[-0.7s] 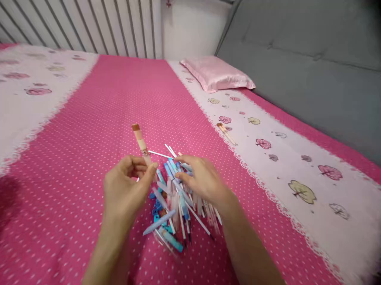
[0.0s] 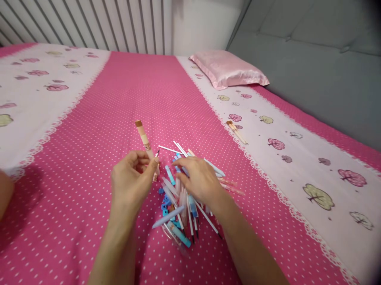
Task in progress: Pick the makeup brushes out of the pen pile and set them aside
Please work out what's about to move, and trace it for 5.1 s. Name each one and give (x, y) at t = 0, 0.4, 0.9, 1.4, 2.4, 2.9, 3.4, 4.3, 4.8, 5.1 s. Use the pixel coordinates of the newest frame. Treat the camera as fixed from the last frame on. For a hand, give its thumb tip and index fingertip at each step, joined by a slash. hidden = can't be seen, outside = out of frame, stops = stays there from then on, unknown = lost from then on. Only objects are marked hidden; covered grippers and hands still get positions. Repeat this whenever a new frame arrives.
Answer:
peach pen with brown end: (146, 145) (150, 146) (152, 146) (155, 145) (160, 145) (196, 163) (204, 165) (203, 166) (177, 150) (170, 146)
small brown end cap: hidden hidden (173, 189) hidden hidden (231, 140) (231, 145) (225, 142) (161, 121) (150, 116)
left hand: (159, 159)/(152, 158) (162, 159)/(156, 159) (165, 161)/(159, 158) (168, 160)/(162, 159) (170, 161)/(165, 159) (198, 173)/(195, 173) (197, 173)/(196, 173) (201, 175)/(198, 173) (192, 164)/(186, 160) (187, 161)/(177, 157)
right hand: (177, 173)/(172, 166) (176, 183)/(167, 184) (178, 177)/(172, 182) (171, 188)/(170, 195) (180, 172)/(176, 176) (237, 140)/(227, 130) (234, 142)/(229, 138) (223, 149)/(222, 137) (187, 177)/(190, 167) (179, 176)/(187, 171)

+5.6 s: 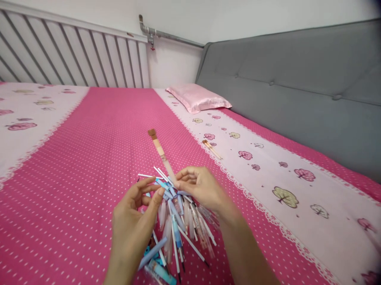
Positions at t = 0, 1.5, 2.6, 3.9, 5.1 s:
peach pen with brown end: (163, 157) (212, 150) stops
small brown end cap: (151, 132) (203, 141) stops
left hand: (164, 188)/(153, 179) (156, 188)/(149, 185) stops
right hand: (170, 187)/(174, 182) (222, 155)/(224, 154) (221, 156)/(223, 155) (219, 157)/(220, 159) (224, 162)/(227, 156)

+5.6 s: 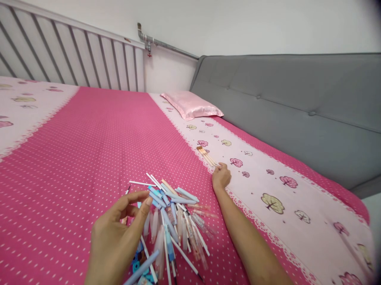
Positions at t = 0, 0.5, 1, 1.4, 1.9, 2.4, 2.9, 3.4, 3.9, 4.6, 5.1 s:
peach pen with brown end: (207, 158) (205, 159) (200, 164) stops
small brown end cap: (199, 147) (198, 149) (196, 154) stops
translucent pale pink pen barrel: hidden hidden hidden hidden hidden (180, 189) (154, 196) (144, 191) (139, 195) stops
left hand: (152, 198)/(143, 194) (140, 198)/(133, 195) (137, 202)/(122, 196) (163, 205)/(157, 193) (165, 202)/(161, 194) (164, 199)/(161, 194) (162, 197)/(162, 189) (152, 193)/(150, 182) (142, 205)/(150, 199) (141, 192)/(145, 219) (142, 194)/(141, 222)
right hand: (219, 168)/(219, 163) (219, 169)/(220, 163) (205, 170)/(206, 167) (164, 202)/(165, 184) (167, 202)/(160, 196) (178, 186)/(175, 180) (168, 192)/(160, 182) (176, 200)/(167, 196) (190, 218)/(187, 217) (189, 209)/(183, 209) (187, 210)/(181, 205)

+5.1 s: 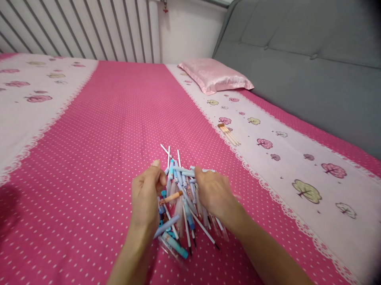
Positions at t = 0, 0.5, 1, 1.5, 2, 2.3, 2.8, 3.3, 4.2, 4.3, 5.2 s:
translucent pale pink pen barrel: (156, 165) (154, 164) (162, 172) (177, 175) (192, 180) (192, 180) (191, 180) (182, 174) (159, 166) (159, 166) (185, 176)
white pen refill with black tip: hidden (200, 169) (189, 179) (214, 160) (228, 147) (218, 151) (211, 155) (187, 163) (161, 152) (162, 152) (193, 167)
peach pen top with brown end: (172, 197) (172, 197) hidden hidden hidden hidden hidden hidden hidden hidden (208, 151)
left hand: (160, 163)/(161, 188) (157, 161)/(164, 185) (182, 168)/(181, 171) (192, 173)/(192, 167) (198, 181)/(209, 179) (198, 182)/(210, 181) (196, 180)/(208, 182) (187, 173)/(188, 194) (162, 162)/(170, 164) (163, 161)/(171, 164) (188, 173)/(190, 187)
right hand: (204, 183)/(198, 178) (223, 173)/(218, 175) (197, 190)/(195, 191) (211, 162)/(207, 165) (232, 144)/(247, 111) (222, 148)/(234, 114) (211, 155)/(218, 125) (193, 170)/(179, 151) (170, 195)/(171, 198) (175, 185)/(174, 188) (207, 151)/(207, 150)

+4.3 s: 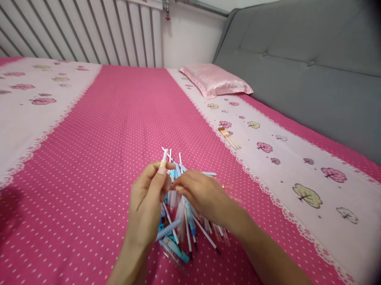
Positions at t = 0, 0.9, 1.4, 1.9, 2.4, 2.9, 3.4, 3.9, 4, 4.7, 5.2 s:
translucent pale pink pen barrel: (162, 169) (187, 179) (188, 179) (188, 179) (187, 178) (190, 181) (191, 180) (198, 187) (199, 189) (199, 212) (198, 207)
white pen refill with black tip: (165, 155) (195, 170) (193, 173) (195, 171) (195, 170) hidden hidden hidden hidden hidden hidden
peach pen top with brown end: hidden (210, 154) (207, 157) (226, 145) (211, 160) (209, 164) (209, 163) (210, 162) (210, 163) (208, 166) (204, 164)
left hand: (166, 164)/(174, 167) (190, 176)/(192, 190) (189, 177)/(191, 190) (190, 177)/(192, 190) (189, 177)/(190, 190) (191, 180)/(195, 190) (196, 180)/(197, 192) (202, 185)/(211, 194) (203, 187)/(216, 195) (209, 195)/(220, 197) (205, 192)/(216, 195)
right hand: (177, 188)/(176, 191) (209, 154)/(209, 154) (207, 157)/(206, 155) (227, 145)/(220, 136) (217, 157)/(206, 158) (212, 163)/(206, 150) (204, 167)/(203, 156) (204, 170)/(198, 156) (205, 171)/(196, 157) (202, 179)/(199, 168) (208, 169)/(196, 155)

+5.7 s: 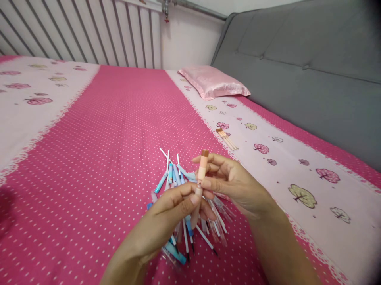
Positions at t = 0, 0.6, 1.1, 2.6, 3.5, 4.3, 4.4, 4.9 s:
translucent pale pink pen barrel: (196, 208) (195, 207) (194, 207) (156, 178) (157, 177) stops
peach pen top with brown end: (202, 167) (201, 167) (200, 166) (143, 156) (141, 153) stops
left hand: (203, 190)/(217, 198) (202, 192)/(209, 208) (202, 193)/(209, 207) (162, 169)/(157, 170) (161, 168)/(160, 166) stops
right hand: (198, 182)/(193, 162) (199, 180)/(192, 160) (200, 178)/(188, 153) (184, 188)/(174, 177) (196, 200)/(188, 201) (215, 202)/(209, 194) (207, 200)/(199, 192) (203, 175)/(193, 176)

